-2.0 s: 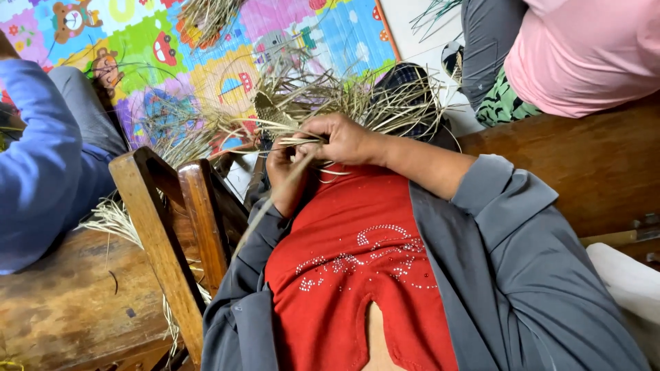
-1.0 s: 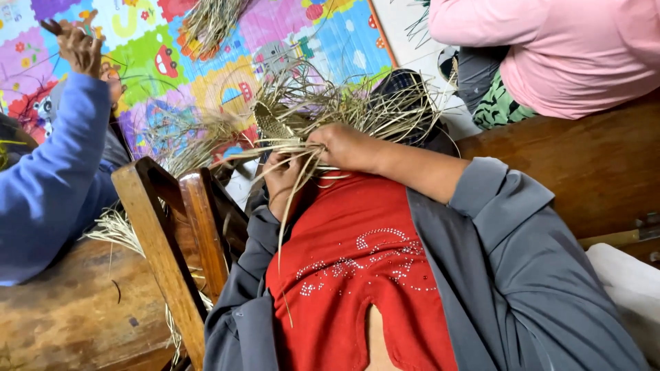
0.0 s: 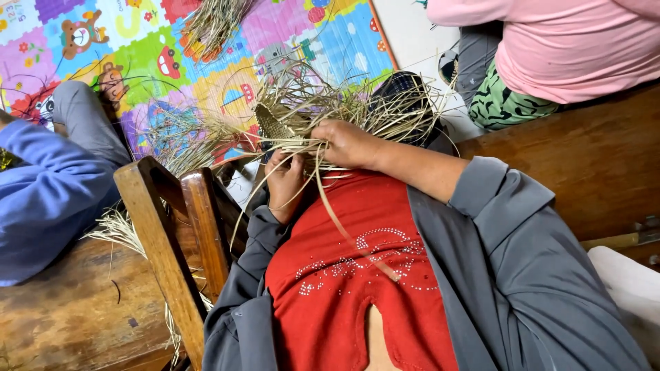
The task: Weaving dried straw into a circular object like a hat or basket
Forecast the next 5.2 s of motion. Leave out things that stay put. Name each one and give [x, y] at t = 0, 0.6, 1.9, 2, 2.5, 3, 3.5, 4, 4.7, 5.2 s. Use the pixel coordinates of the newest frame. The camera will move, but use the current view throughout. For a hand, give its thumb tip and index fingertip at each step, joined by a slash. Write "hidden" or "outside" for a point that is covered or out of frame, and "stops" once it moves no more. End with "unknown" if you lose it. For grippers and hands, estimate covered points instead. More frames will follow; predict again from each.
left hand: [298, 151]/[299, 155] [306, 147]/[302, 150] [296, 153]/[292, 146] [296, 151]/[293, 145] [301, 150]/[301, 147] [292, 151]/[294, 147] [293, 147]/[294, 146] [294, 150]/[294, 149] [292, 152]/[291, 146] [287, 147]/[285, 142]
right hand: [313, 155]/[315, 147] [291, 160]/[297, 162] [298, 149]/[303, 144] [300, 148]/[310, 143] [298, 154]/[302, 145] [311, 153]/[312, 147] [309, 147]/[313, 146] [301, 155]/[304, 149] [307, 157]/[299, 152] [306, 156]/[304, 146]

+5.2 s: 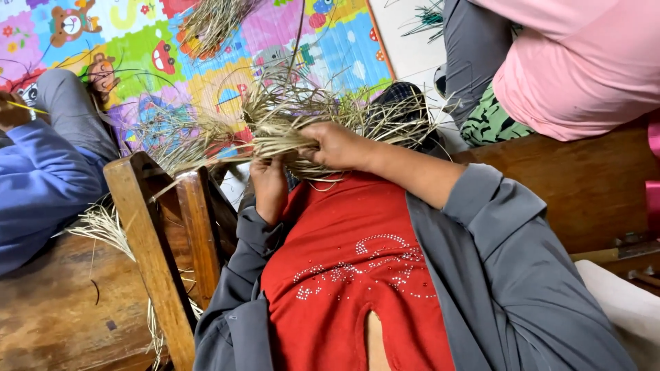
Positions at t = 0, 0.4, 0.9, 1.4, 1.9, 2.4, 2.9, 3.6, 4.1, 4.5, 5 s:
partly woven straw basket: [280, 129] [284, 125] [282, 127] [283, 126] [282, 130] [283, 130] [270, 135] [286, 130] [293, 140] [298, 148] [295, 146]
left hand: [285, 148]/[284, 142] [288, 145]/[292, 146] [290, 153]/[293, 156] [289, 153]/[287, 144] [291, 149]/[287, 163] [301, 153]/[296, 147] [284, 156]/[278, 146] [272, 137]/[279, 141] [276, 138]/[278, 149] [261, 130]/[263, 134] [179, 115]/[195, 117]
right hand: [304, 157]/[302, 148] [312, 152]/[306, 144] [311, 152]/[311, 142] [315, 151]/[308, 141] [309, 152]/[307, 145] [302, 155]/[301, 153] outside [306, 188]/[289, 172] [302, 174]/[298, 133] [307, 178]/[311, 148] [316, 165]/[318, 134]

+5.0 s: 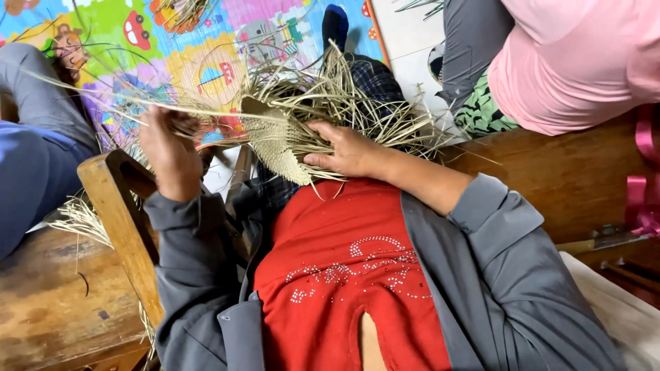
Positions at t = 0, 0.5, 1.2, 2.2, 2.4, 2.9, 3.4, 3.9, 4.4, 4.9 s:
partly woven straw basket: [283, 139] [289, 124] [279, 36] [285, 53] [282, 68] [281, 65] [285, 74] [280, 66] [288, 63] [288, 62]
left hand: [149, 106]/[167, 107] [298, 161]/[285, 126] [278, 67]/[284, 59] [299, 74]/[298, 77] [300, 75]/[299, 80] [308, 78]/[308, 83] [317, 87]/[316, 81] [315, 92]/[309, 95] [303, 96]/[315, 102] [308, 92]/[314, 95]
right hand: [307, 160]/[307, 125] [305, 155]/[301, 122] [292, 76]/[293, 45] [331, 45]/[323, 33] [337, 48]/[324, 42] [324, 79]/[314, 68] [320, 82]/[320, 76] [287, 109]/[285, 109] [297, 100]/[285, 98] [310, 72]/[298, 66]

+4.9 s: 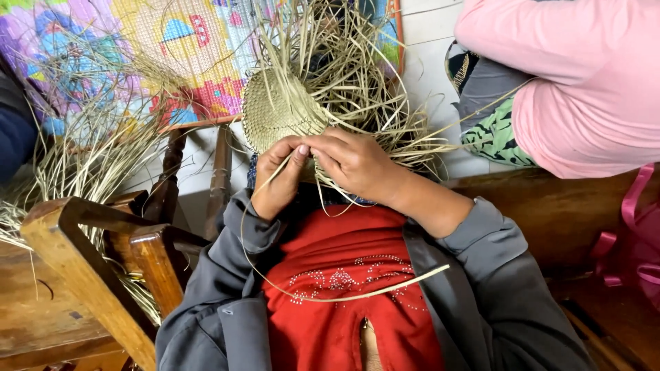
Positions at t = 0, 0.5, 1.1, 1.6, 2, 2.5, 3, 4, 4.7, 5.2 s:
left hand: [308, 146]/[315, 148] [299, 145]/[309, 147] [292, 138]/[295, 149] [304, 145]/[307, 145] [313, 152]/[310, 150] [309, 148]/[306, 153] [297, 142]/[300, 146] [303, 147]/[305, 154] [313, 150]/[308, 155] [313, 152]/[310, 153]
right hand: [318, 150]/[304, 139] [318, 158]/[316, 157] [310, 163]/[312, 161] [304, 158]/[308, 153] [305, 144]/[317, 148] [315, 139]/[318, 137] [312, 155]/[304, 151] [319, 151]/[316, 146] [314, 151]/[310, 152] [314, 154]/[306, 143]

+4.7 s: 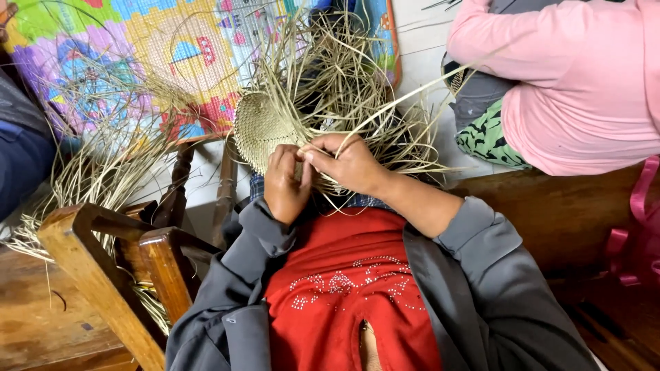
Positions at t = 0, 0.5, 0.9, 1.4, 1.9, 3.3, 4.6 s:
partly woven straw basket: [276, 128] [276, 127] [276, 127] [273, 125] [272, 126] [272, 126] [261, 120]
left hand: [309, 156]/[304, 161] [308, 158]/[306, 159] [308, 155]/[303, 159] [299, 151]/[298, 157] [297, 149]/[299, 155] [305, 153]/[301, 156] [290, 146]/[293, 148]

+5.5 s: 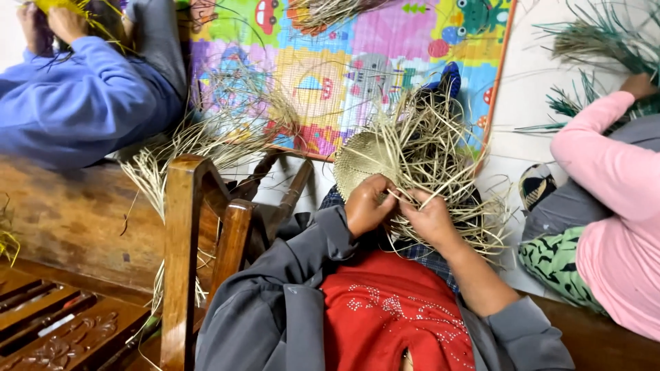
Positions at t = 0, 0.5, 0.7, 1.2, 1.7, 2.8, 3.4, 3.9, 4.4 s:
right hand: [399, 208]/[400, 202] [401, 203]/[401, 199] [402, 203]/[401, 198] [409, 194]/[411, 185] [404, 196]/[404, 186] [409, 205]/[409, 199] [410, 204]/[411, 200] [413, 203]/[414, 198] [402, 203]/[406, 193]

